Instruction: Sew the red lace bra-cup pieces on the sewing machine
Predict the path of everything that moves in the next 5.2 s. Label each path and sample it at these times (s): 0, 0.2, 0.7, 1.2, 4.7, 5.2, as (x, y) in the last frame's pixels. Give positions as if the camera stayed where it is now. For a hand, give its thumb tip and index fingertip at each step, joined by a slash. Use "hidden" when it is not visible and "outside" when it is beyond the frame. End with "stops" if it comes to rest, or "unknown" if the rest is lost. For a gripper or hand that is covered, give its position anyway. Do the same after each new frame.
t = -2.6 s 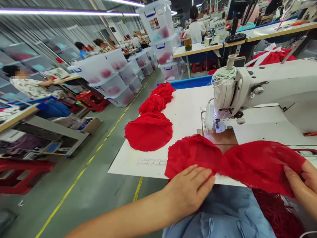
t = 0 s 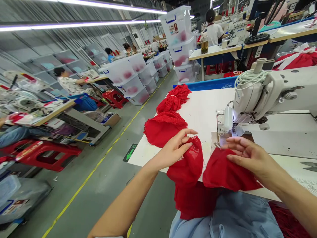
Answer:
red lace bra-cup piece: (187, 163) (198, 169) (190, 175) (185, 168) hidden hidden
red lace bra-cup piece: (229, 172) (227, 170) (227, 165) (224, 167) hidden hidden
red lace bra-cup piece: hidden hidden hidden hidden (217, 177) (229, 168)
left hand: (195, 143)/(199, 138) (211, 158)/(206, 156) (203, 155)/(206, 157) (196, 151)/(198, 146) (194, 144)/(198, 150) (162, 122)/(164, 115)
right hand: (227, 153)/(226, 143) (214, 154)/(219, 143) (227, 151)/(229, 155) (225, 146)/(219, 144) (239, 168)/(224, 155) (250, 174)/(242, 158)

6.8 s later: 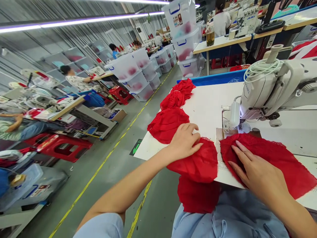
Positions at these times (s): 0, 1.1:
red lace bra-cup piece: (197, 161) (202, 176)
left hand: (201, 142)/(198, 144) (208, 164)/(212, 170)
right hand: (234, 158)/(232, 146) (223, 163)/(220, 160)

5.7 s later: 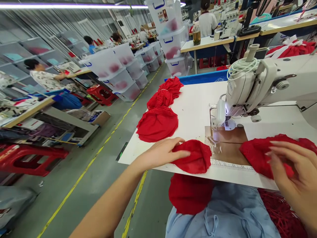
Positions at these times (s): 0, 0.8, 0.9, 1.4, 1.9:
red lace bra-cup piece: (277, 156) (260, 155) (259, 154) (257, 152) (262, 150)
red lace bra-cup piece: (192, 157) (184, 156) (183, 155) (179, 156) (186, 156)
left hand: (185, 152)/(182, 147) (191, 135)/(187, 140) (189, 138)/(187, 141) (187, 135)/(186, 137) (195, 132)/(198, 131)
right hand: (267, 151)/(266, 145) (237, 153)/(232, 143) (238, 155)/(230, 147) (245, 150)/(238, 141) (241, 142)/(239, 145)

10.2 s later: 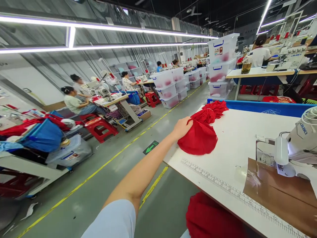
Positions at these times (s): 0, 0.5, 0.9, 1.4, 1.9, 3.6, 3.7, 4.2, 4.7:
red lace bra-cup piece: (198, 136) (237, 198) (261, 206) (277, 212) (306, 222) outside outside outside (225, 237)
red lace bra-cup piece: hidden (198, 139) (201, 138) (209, 148) (218, 169) hidden hidden hidden hidden
left hand: (192, 121)/(190, 126) (241, 192)/(237, 192) (185, 138)/(189, 134) (200, 141)/(203, 142) (230, 167)/(221, 171) outside outside/(223, 225) outside outside

